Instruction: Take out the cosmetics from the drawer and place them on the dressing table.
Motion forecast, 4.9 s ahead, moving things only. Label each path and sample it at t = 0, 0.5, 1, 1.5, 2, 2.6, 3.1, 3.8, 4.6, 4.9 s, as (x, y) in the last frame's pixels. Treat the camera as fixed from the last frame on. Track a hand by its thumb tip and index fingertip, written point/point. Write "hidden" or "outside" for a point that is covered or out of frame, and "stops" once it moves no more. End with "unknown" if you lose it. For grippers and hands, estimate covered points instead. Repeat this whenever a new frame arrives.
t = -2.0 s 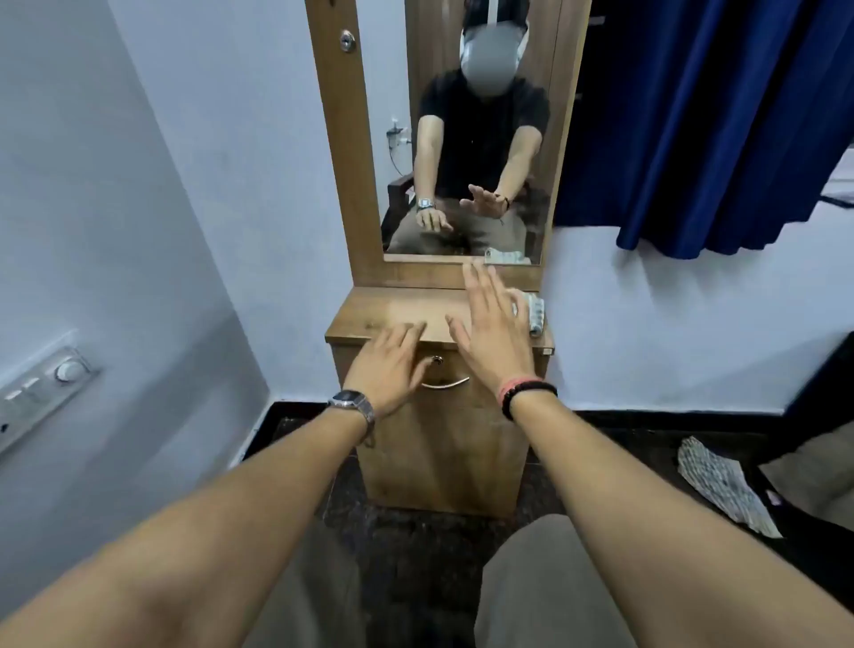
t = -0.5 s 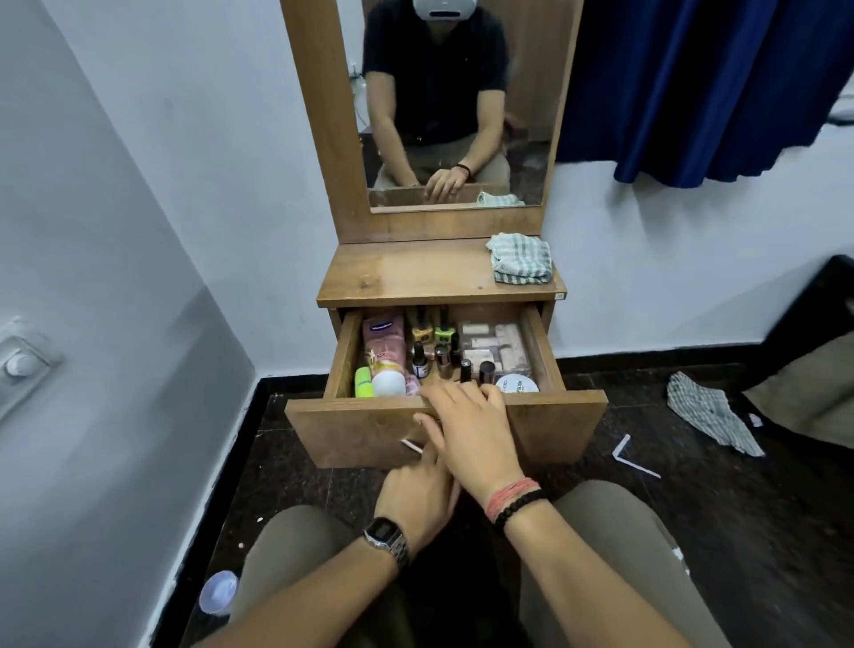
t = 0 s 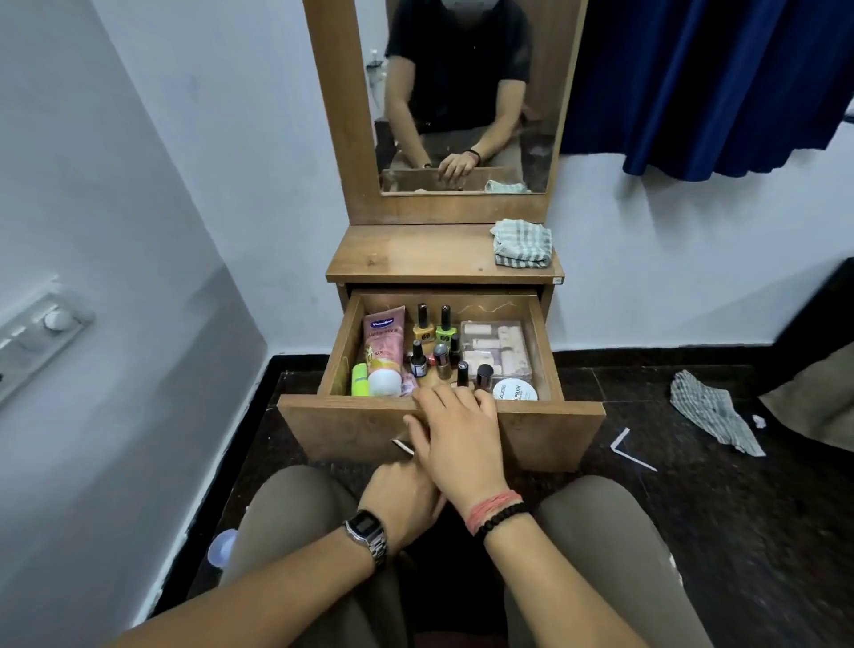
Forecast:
clear plastic cosmetics box: (495, 349) (495, 349) (495, 349) (495, 349) (495, 349) (495, 349) (507, 346) (510, 347) (506, 335) (502, 332)
left hand: (444, 481)/(434, 464) (441, 490)/(435, 469) (483, 306)/(480, 313) (464, 353)/(461, 349) (447, 336)/(442, 328) (473, 317)/(463, 317) (501, 329)/(480, 328) (509, 330)/(469, 315) (495, 327)/(479, 331) (499, 317)/(477, 324)
right hand: (408, 414)/(414, 394) (403, 416)/(411, 399) (404, 416)/(413, 400) (405, 414)/(412, 385) (406, 406)/(416, 391) (499, 364)/(492, 364) (501, 364)/(498, 364) (495, 370)/(498, 371) (491, 373)/(488, 369) (491, 373)/(486, 368)

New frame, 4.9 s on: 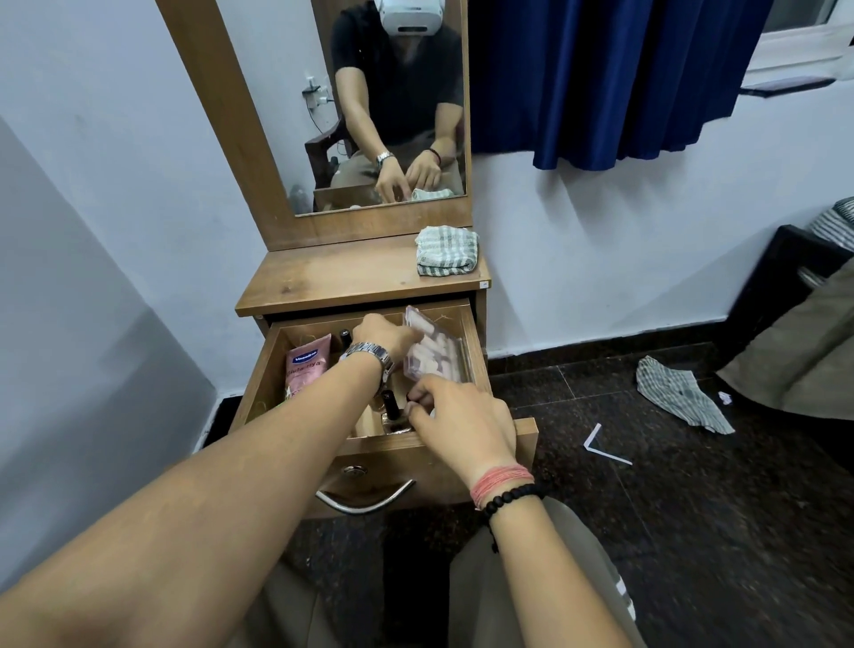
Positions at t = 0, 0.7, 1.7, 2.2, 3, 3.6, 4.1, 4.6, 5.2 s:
clear plastic cosmetics box: (432, 347) (323, 298) (288, 279) (289, 273) stops
pink Vaseline tube: (306, 373) (306, 373) (306, 373) (306, 373) (306, 373) (306, 373) (304, 383) (300, 367) (246, 235)
left hand: (425, 332)/(405, 341) (298, 281)/(291, 285) (294, 294)/(272, 272) (297, 287)/(271, 268) (300, 277)/(274, 261) (301, 294)/(293, 275) (333, 388)/(299, 355) (323, 382)/(288, 349) (288, 263)/(240, 225)

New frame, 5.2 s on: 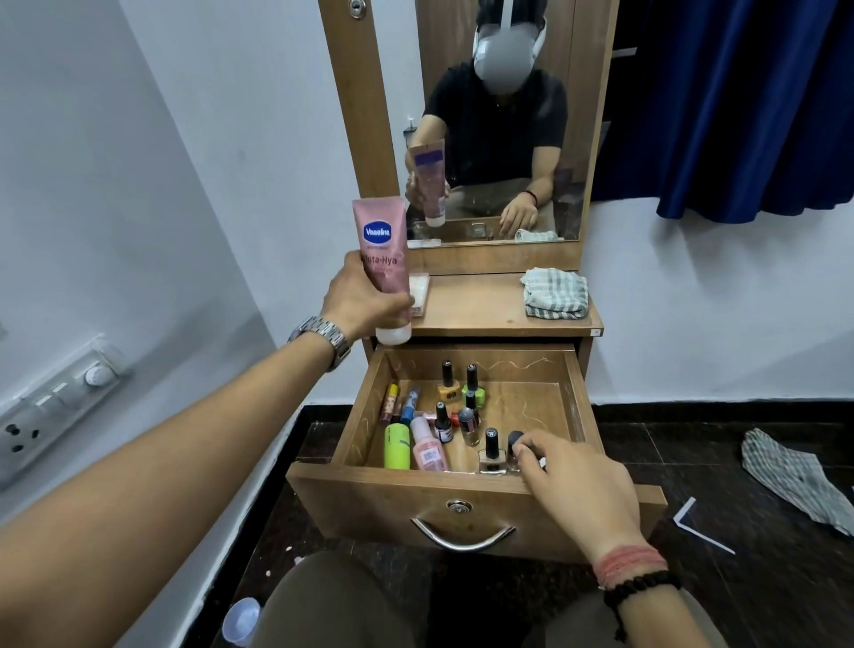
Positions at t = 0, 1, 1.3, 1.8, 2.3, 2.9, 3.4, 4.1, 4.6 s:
pink Vaseline tube: (386, 267) (384, 228) stops
white round cream jar: hidden hidden hidden (538, 468) (539, 464) (536, 463) (550, 453) (453, 292) (440, 291)
left hand: (416, 295)/(376, 257) (412, 256)/(368, 229) (398, 270)/(382, 256) (433, 431)/(447, 427) (425, 428)/(437, 429) (431, 426)/(441, 428) stops
right hand: (523, 436)/(516, 440) (522, 437)/(516, 440) (522, 438)/(517, 442) (546, 440)/(537, 428) (548, 459)/(551, 440) (547, 440)/(550, 436) (572, 423)/(563, 408) (460, 295)/(467, 289) (452, 288)/(460, 290)

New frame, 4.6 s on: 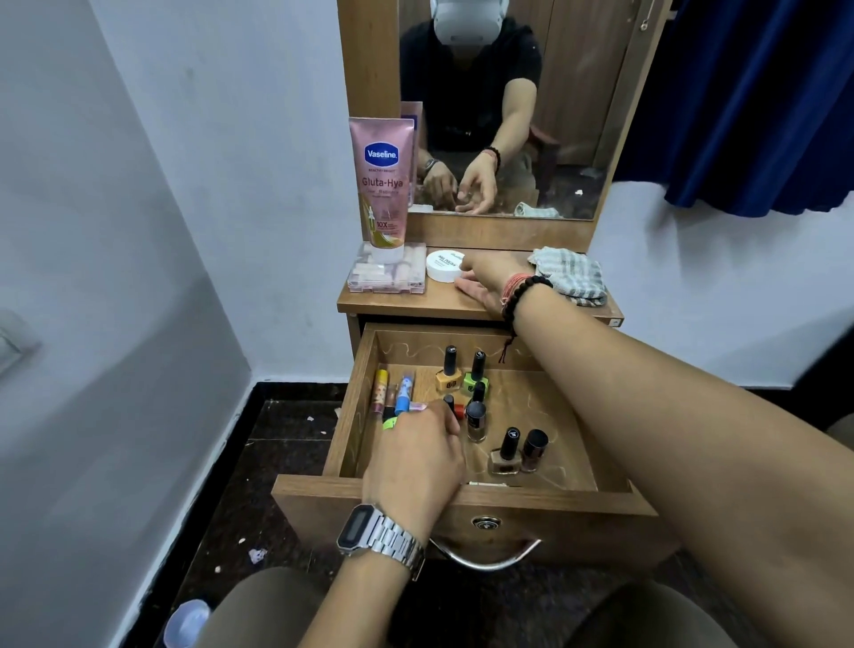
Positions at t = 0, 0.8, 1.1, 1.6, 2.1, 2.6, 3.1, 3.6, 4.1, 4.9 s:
beige nail polish bottle: (506, 454) (506, 454) (506, 454) (506, 454) (506, 454) (507, 451) (496, 372) (458, 263) (443, 259) (440, 256)
right hand: (461, 263)/(464, 265) (449, 263)/(454, 256) (454, 276)/(453, 263) (480, 262)/(457, 260) (528, 411)/(498, 413) (515, 447)/(495, 440) (504, 349)/(494, 331) (468, 229)/(458, 212) (450, 227)/(440, 208) (447, 234)/(434, 207)

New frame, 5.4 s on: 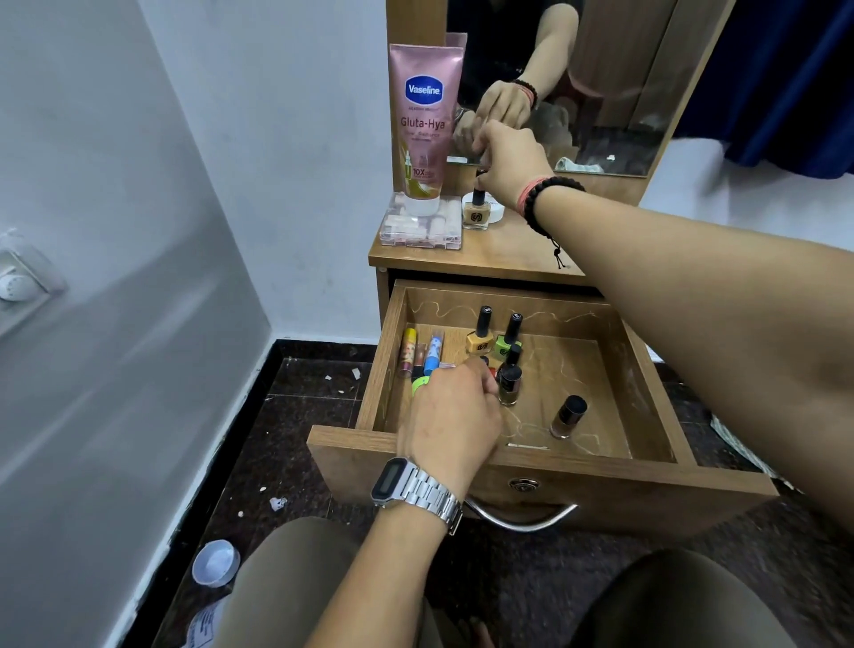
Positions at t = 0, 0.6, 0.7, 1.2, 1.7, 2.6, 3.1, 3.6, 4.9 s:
green nail polish bottle: (508, 338) (508, 338) (508, 338) (510, 341) (524, 317) (477, 217) stops
left hand: (482, 384)/(499, 383) (485, 385)/(497, 386) (483, 385)/(497, 386) (483, 384)/(498, 386) (483, 384)/(498, 384) (484, 383)/(498, 386) (484, 383)/(497, 385) (487, 382)/(496, 383) (490, 355)/(500, 349)
right hand: (490, 173)/(480, 147) (560, 347)/(546, 332) (562, 355)/(546, 339) (520, 315)/(511, 305) (542, 288)/(528, 285) (494, 168)/(483, 156) (491, 172)/(484, 157) (524, 269)/(511, 265) (525, 305)/(509, 294)

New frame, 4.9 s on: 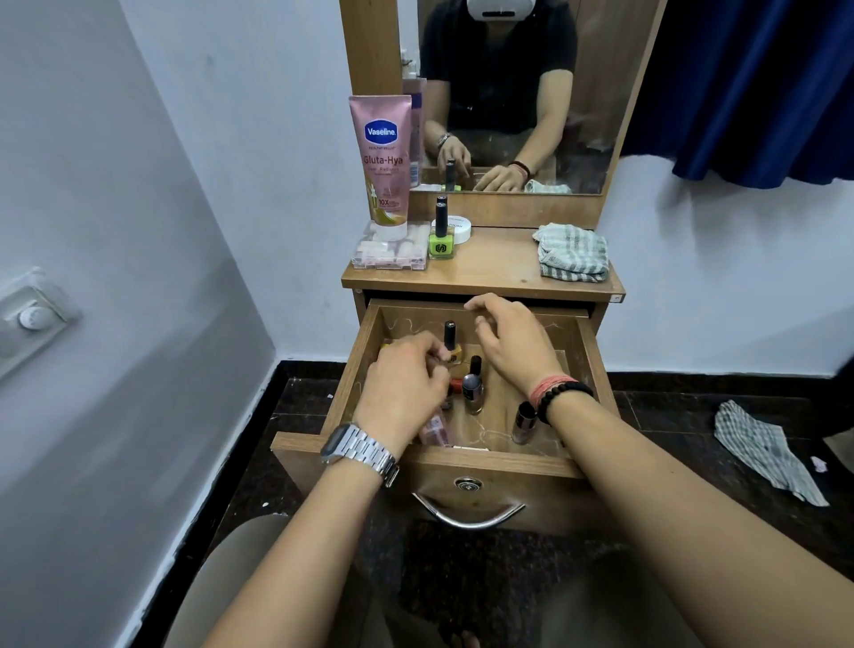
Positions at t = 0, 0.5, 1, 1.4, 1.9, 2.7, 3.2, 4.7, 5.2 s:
orange nail polish bottle: (451, 346) (452, 342) (452, 351) (442, 318) (447, 254) stops
left hand: (438, 362)/(449, 358) (461, 328)/(460, 307) (449, 327)/(454, 322) (437, 289)/(448, 280) (442, 227)/(448, 209) (439, 218)/(453, 208) (441, 216)/(451, 212) (447, 327)/(457, 319) (447, 376)/(454, 370)
right hand: (480, 317)/(467, 307) (492, 314)/(473, 303) (490, 310)/(475, 302) (494, 309)/(479, 304) (493, 307)/(479, 306) (492, 309)/(478, 308) (493, 313)/(479, 312) (490, 331)/(472, 331) (490, 321)/(470, 314)

